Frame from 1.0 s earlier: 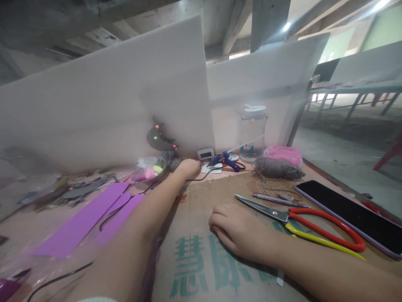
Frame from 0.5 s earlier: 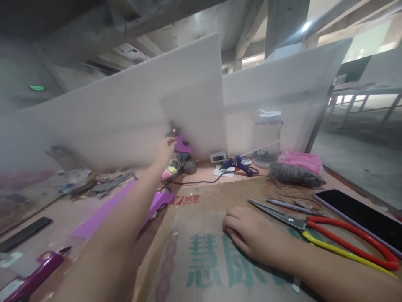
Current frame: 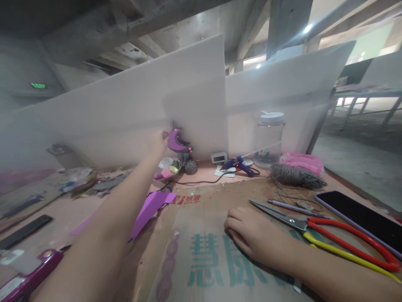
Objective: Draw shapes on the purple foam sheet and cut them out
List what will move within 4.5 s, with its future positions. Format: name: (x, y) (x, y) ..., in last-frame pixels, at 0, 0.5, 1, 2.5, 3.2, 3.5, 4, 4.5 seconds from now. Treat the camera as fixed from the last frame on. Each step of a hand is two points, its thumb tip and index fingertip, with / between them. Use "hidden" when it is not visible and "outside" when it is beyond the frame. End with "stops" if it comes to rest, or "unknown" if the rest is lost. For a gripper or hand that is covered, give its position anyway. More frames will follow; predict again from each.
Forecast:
purple foam crescent: (174, 142) (183, 143) (236, 222) (231, 223) (232, 226) (236, 245) stops
left hand: (169, 138)/(170, 135) (179, 143)/(180, 138) (235, 210)/(224, 218) (232, 212)/(225, 222) (232, 216)/(224, 223) (238, 226)/(222, 237) (237, 234)/(222, 241) (239, 233)/(234, 209)
right hand: (231, 228)/(230, 235) (228, 228)/(228, 234) (238, 198)/(243, 213) (230, 216)/(242, 226) (266, 230)/(258, 223) (299, 164)/(296, 158) (291, 185)/(288, 167) (290, 179)/(279, 167)

